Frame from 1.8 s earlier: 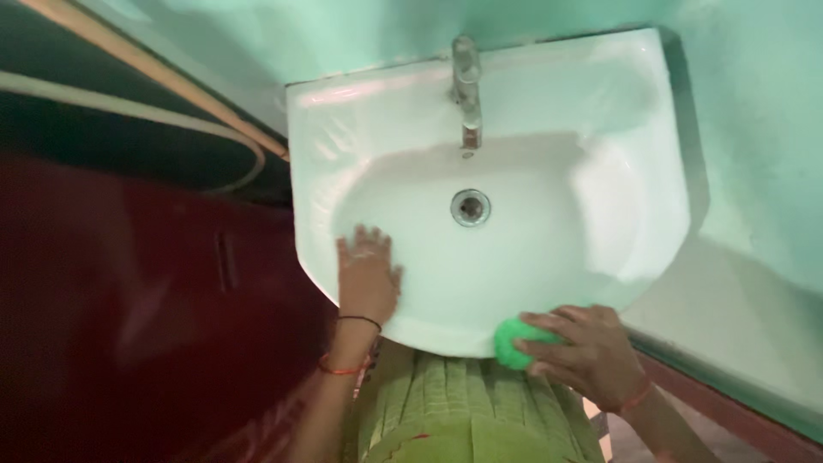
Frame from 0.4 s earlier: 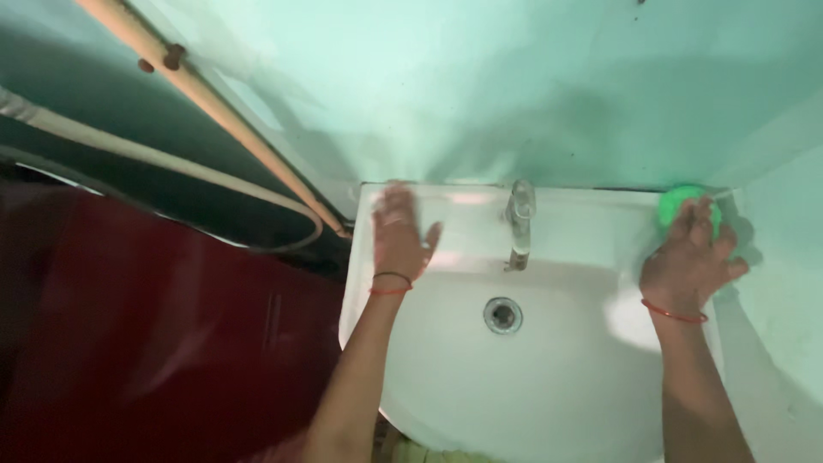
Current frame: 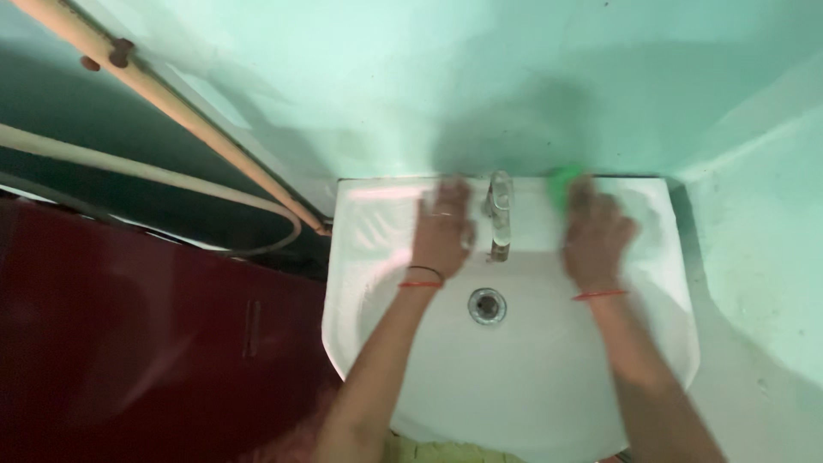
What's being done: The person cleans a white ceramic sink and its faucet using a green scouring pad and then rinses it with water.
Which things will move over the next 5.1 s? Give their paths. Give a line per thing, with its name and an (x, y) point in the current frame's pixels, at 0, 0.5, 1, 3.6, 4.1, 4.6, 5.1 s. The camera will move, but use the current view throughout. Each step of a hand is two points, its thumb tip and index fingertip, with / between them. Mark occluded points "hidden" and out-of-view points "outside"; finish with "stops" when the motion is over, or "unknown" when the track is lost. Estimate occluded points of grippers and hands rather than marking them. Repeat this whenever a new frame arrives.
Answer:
green scouring pad: (567, 189) (682, 188) (670, 204) hidden outside (374, 95) (779, 108)
left hand: (474, 227)/(461, 183) (418, 212)/(376, 192) (427, 216)/(385, 188) (436, 232)/(405, 195) (434, 235)/(420, 198) stops
right hand: (578, 222)/(584, 188) (643, 211)/(676, 185) (656, 235)/(672, 196) unknown

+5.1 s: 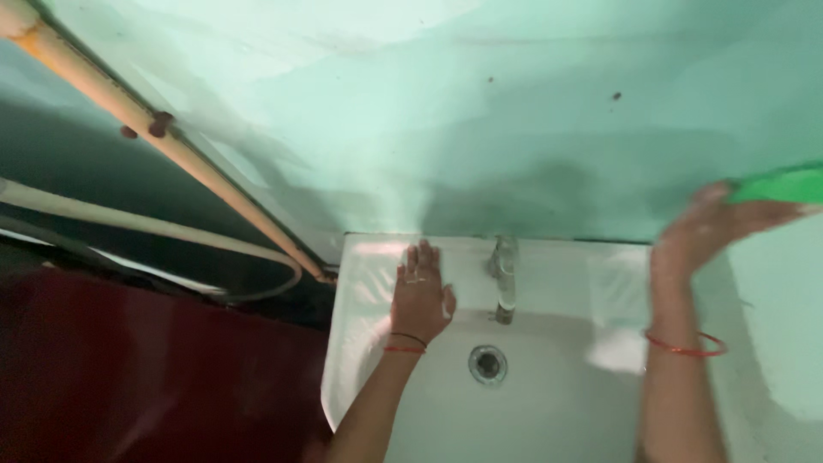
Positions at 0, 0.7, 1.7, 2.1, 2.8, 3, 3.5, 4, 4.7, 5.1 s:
green scouring pad: (779, 188) (626, 232) (548, 203) (635, 251) (619, 254) (686, 211) (672, 208) (591, 232) (539, 256) (620, 258)
left hand: (448, 285)/(434, 245) (453, 284)/(440, 243) (454, 287)/(440, 247) (458, 287)/(443, 247) (454, 286)/(439, 247) (455, 288)/(439, 247) (455, 286)/(439, 246) (454, 285)/(439, 245) (500, 287)/(476, 246) (405, 265)/(372, 237)
right hand: (717, 189)/(808, 195) (593, 212)/(646, 225) (500, 245)/(539, 214) (583, 249)/(637, 235) (589, 263)/(614, 251) (663, 228)/(694, 213) (656, 226)/(683, 214) (564, 254)/(567, 244) (533, 291)/(541, 269) (595, 275)/(617, 257)

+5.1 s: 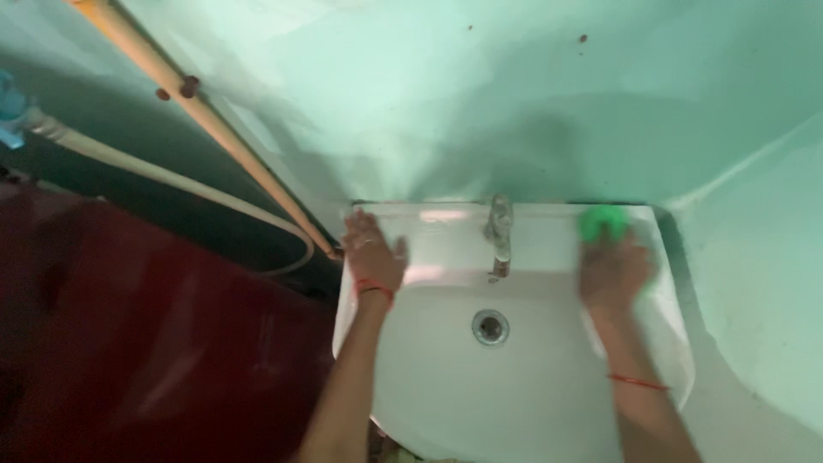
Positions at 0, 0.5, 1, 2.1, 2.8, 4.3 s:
green scouring pad: (603, 225) (631, 241) (428, 349) (486, 338) (449, 387) (490, 142)
left hand: (402, 238)/(371, 212) (413, 270)/(386, 231) (390, 304)/(406, 257) (380, 330)/(369, 293) (381, 342)/(363, 300) (459, 370)/(460, 326)
right hand: (580, 242)/(600, 224) (611, 262)/(631, 248) (449, 381)/(443, 357) (482, 375)/(488, 344) (479, 402)/(474, 385) (510, 147)/(510, 142)

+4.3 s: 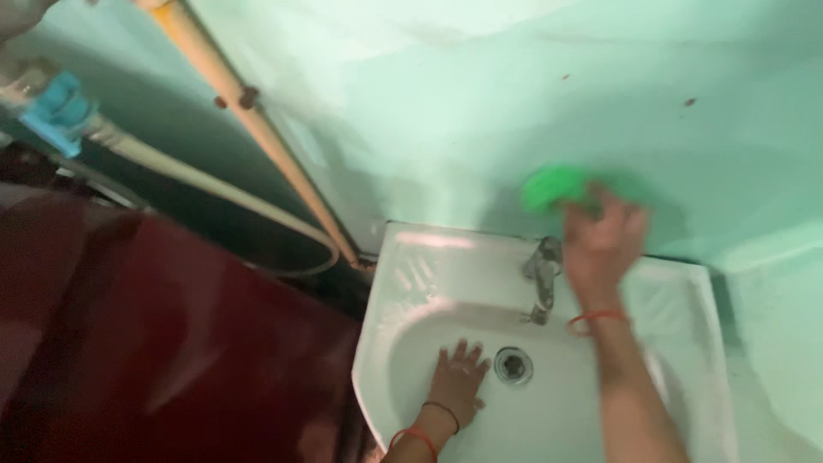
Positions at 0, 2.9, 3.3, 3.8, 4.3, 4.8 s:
green scouring pad: (561, 189) hidden (615, 203) (678, 275) (582, 209) (469, 222)

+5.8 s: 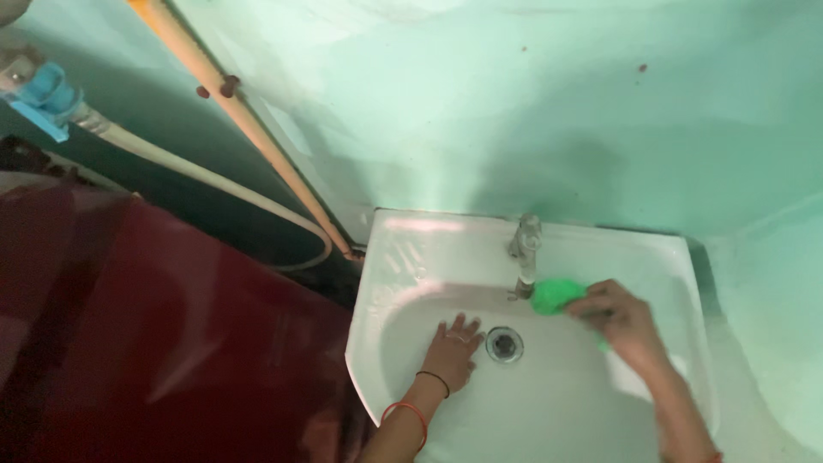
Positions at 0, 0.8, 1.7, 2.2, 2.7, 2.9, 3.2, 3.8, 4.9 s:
green scouring pad: (559, 297) (406, 155) (389, 153) (467, 182) (473, 204) (474, 152) (473, 149) (539, 156) (690, 127)
left hand: (469, 367)/(480, 338) (405, 178)/(379, 158) (399, 176)/(370, 172) (461, 200)/(442, 181) (463, 211)/(472, 191) (453, 178)/(472, 145) (463, 170)/(490, 143) (503, 163)/(548, 143) (619, 145)/(670, 125)
right hand: (594, 312)/(584, 302) (517, 234)/(525, 209) (513, 230)/(500, 227) (514, 230)/(502, 227) (515, 229)/(502, 227) (512, 232)/(499, 230) (514, 235)/(501, 232) (515, 234)/(506, 231) (534, 250)/(543, 234)

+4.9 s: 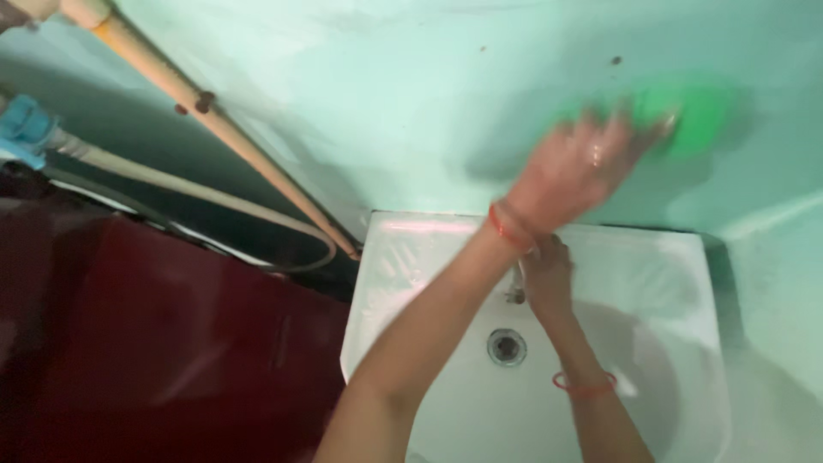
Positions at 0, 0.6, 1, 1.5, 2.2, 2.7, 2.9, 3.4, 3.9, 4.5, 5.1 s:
green scouring pad: (671, 118) (763, 175) (617, 244) (542, 238) (570, 241) (651, 168) (617, 248) (663, 268) (688, 285) (645, 282) (527, 311)
left hand: (597, 142)/(647, 118) (696, 183)/(760, 167) (601, 256)/(611, 235) (555, 269)/(551, 259) (570, 266)/(566, 253) (617, 226)/(638, 194) (605, 273)/(619, 243) (651, 303)/(651, 273) (665, 310)/(674, 272) (615, 306)/(613, 288) (509, 332)/(512, 300)
right hand: (525, 253)/(536, 236) (587, 324)/(634, 258) (581, 322)/(634, 257) (585, 322)/(631, 258) (599, 336)/(631, 272) (605, 345)/(634, 287) (604, 348)/(631, 289) (680, 319)/(701, 290) (695, 334)/(726, 304) (675, 316)/(693, 287) (564, 298)/(601, 259)

